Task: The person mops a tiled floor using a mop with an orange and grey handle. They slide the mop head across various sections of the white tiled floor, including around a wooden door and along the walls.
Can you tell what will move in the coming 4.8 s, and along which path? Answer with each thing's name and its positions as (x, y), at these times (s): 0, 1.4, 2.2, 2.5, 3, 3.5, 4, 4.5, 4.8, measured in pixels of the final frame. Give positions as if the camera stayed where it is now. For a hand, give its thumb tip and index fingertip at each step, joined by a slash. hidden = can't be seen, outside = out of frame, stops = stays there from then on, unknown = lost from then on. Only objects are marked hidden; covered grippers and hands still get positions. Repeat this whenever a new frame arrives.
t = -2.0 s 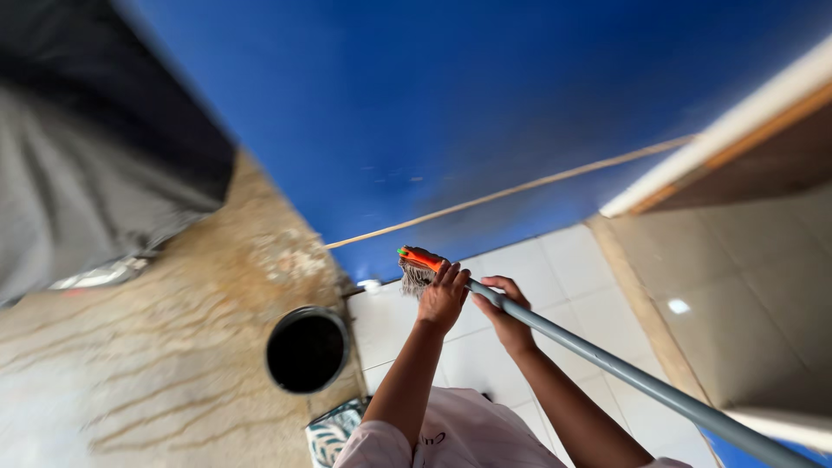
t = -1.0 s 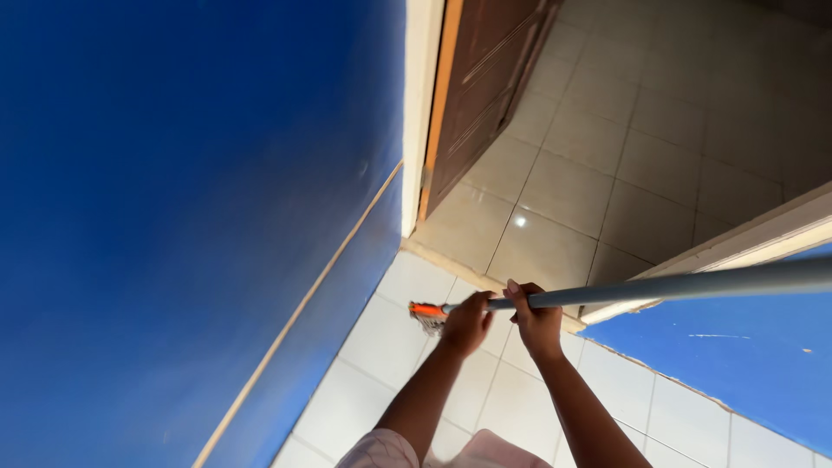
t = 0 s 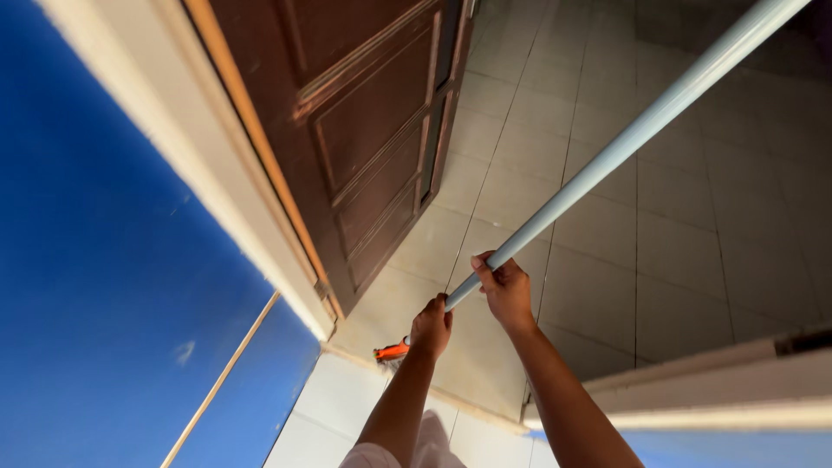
mop with orange and grey handle: (463, 289) (614, 64) (577, 54) (595, 51) (635, 29) (607, 61) (627, 25) (652, 18) (637, 22)
left hand: (450, 309)/(445, 300) (592, 105)/(588, 94) (544, 89)/(541, 80) (580, 62)/(572, 57) (612, 45)/(609, 56) (567, 76)/(575, 79) (602, 48)/(598, 52) (624, 42)/(618, 50) (608, 46)/(604, 56)
right hand: (473, 259)/(477, 262) (605, 64)/(604, 67) (624, 13)/(627, 9) (625, 27)/(620, 27) outside (656, 21)/(651, 32) outside outside outside

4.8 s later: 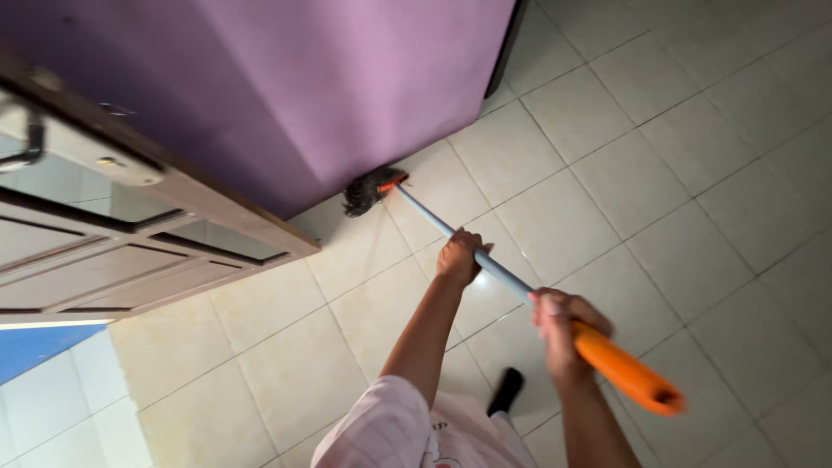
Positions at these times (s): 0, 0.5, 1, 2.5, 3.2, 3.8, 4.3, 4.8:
mop with orange and grey handle: (487, 263) (520, 240) (564, 235) (458, 257) (405, 233) (338, 235) (413, 240) (364, 294)
brown wooden door with glass panes: (98, 234) (98, 234) (98, 234) (98, 234) (98, 234) (8, 365) (76, 442) (76, 442)
left hand: (489, 246)/(478, 254) (510, 221)/(501, 229) (549, 224)/(536, 223) (450, 239)/(443, 251) (311, 270)/(262, 274) (296, 311)/(243, 316) (412, 244)/(408, 236) (353, 281)/(341, 284)
right hand: (556, 303)/(557, 327) (588, 267)/(586, 280) (637, 265)/(626, 265) (506, 278)/(525, 286) (477, 203)/(497, 213) (378, 195)/(397, 204) (438, 215)/(447, 223) (381, 289)/(387, 290)

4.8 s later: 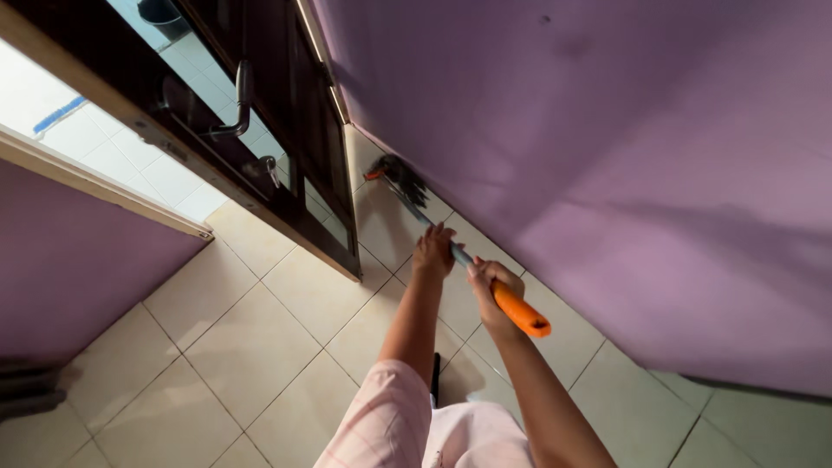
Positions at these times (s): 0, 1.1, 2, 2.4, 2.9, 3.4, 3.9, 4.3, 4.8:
mop with orange and grey handle: (460, 255) (571, 278) (575, 305) (463, 269) (473, 270) (432, 208) (421, 207) (460, 257) (444, 244)
left hand: (464, 240)/(456, 230) (587, 273)/(564, 281) (575, 287)/(559, 297) (470, 250)/(460, 254) (487, 259)/(477, 267) (440, 202)/(428, 195) (431, 199)/(422, 202) (478, 250)/(464, 261) (461, 238)/(455, 234)
right hand: (477, 266)/(478, 273) (663, 297)/(670, 329) (651, 340)/(668, 367) (475, 295)/(475, 297) (501, 284)/(507, 310) (433, 221)/(439, 229) (423, 218)/(423, 223) (481, 257)/(483, 278) (438, 257)/(437, 262)

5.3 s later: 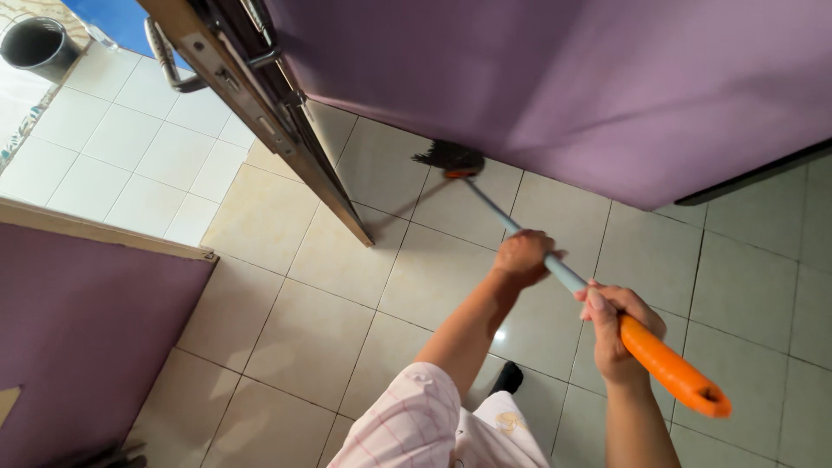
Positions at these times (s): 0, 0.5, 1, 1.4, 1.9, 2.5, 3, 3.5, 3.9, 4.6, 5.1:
mop with orange and grey handle: (558, 266) (473, 271) (557, 345) (512, 285) (422, 188) (415, 176) (489, 243) (536, 282) (538, 348) (353, 123) (364, 58)
brown wooden door with glass panes: (260, 97) (260, 97) (260, 97) (260, 97) (260, 97) outside (330, 77) (330, 77) (330, 77) outside outside
left hand: (562, 253)/(548, 254) (474, 250)/(461, 254) (557, 320)/(538, 327) (518, 268)/(504, 272) (399, 199)/(358, 170) (370, 160)/(341, 118) (507, 239)/(500, 240) (555, 276)/(529, 276) (548, 330)/(540, 331) (367, 122)/(372, 133) (379, 53)/(379, 77)
right hand: (599, 292)/(590, 301) (502, 296)/(506, 310) (634, 378)/(631, 402) (550, 297)/(550, 321) (445, 183)/(446, 208) (466, 157)/(467, 197) (537, 247)/(526, 268) (579, 300)/(565, 317) (642, 386)/(638, 414) (349, 72)/(349, 33) (371, 21)/(364, 12)

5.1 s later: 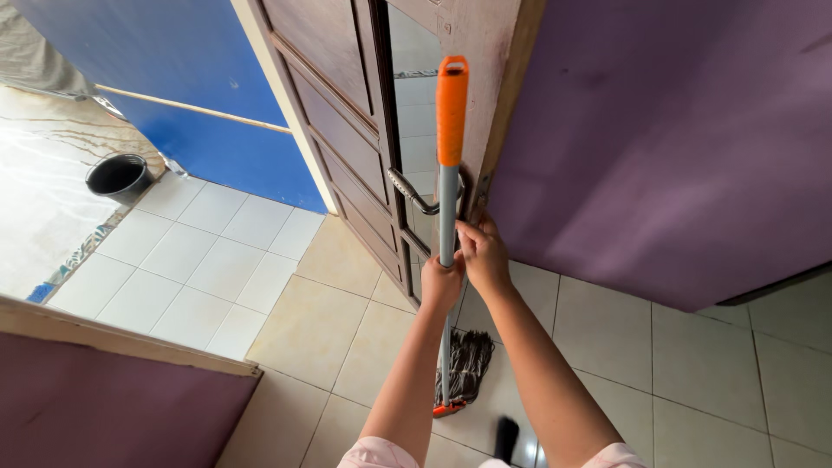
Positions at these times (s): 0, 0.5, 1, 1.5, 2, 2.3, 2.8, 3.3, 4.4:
mop with orange and grey handle: (447, 254) (472, 241) (481, 257) (519, 327) (484, 391) (509, 441) outside outside outside
brown wooden door with glass panes: (390, 130) (412, 119) (413, 125) (430, 236) stops
left hand: (463, 251)/(460, 269) (486, 241)/(479, 259) (494, 257)/(489, 268) (532, 328)/(531, 323) (488, 362)/(474, 369) (511, 410)/(493, 412) outside (576, 467)/(559, 467) (548, 454)/(533, 453)
right hand: (461, 230)/(454, 221) (509, 197)/(500, 191) (521, 163)/(509, 164) (578, 253)/(579, 275) (522, 423)/(533, 442) outside outside outside outside

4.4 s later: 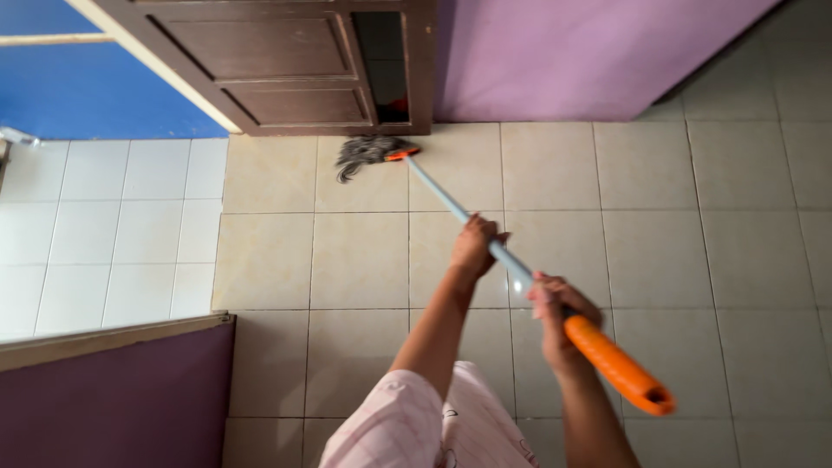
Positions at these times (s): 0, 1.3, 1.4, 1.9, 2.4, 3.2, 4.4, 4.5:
mop with orange and grey handle: (502, 254) (450, 301) (470, 306) (591, 353) (568, 380) (311, 403) (305, 253) (308, 238)
left hand: (505, 234)/(493, 240) (443, 275)/(435, 282) (461, 279)/(452, 286) (590, 321)/(571, 320) (572, 346)/(556, 345) (330, 354)/(322, 361) (329, 234)/(318, 244) (333, 218)/(324, 231)
right hand: (548, 288)/(545, 311) (500, 337)/(511, 358) (528, 342)/(531, 366) (652, 425)/(639, 440) (600, 459)/(591, 466) outside (309, 266)/(304, 275) (310, 242)/(307, 252)

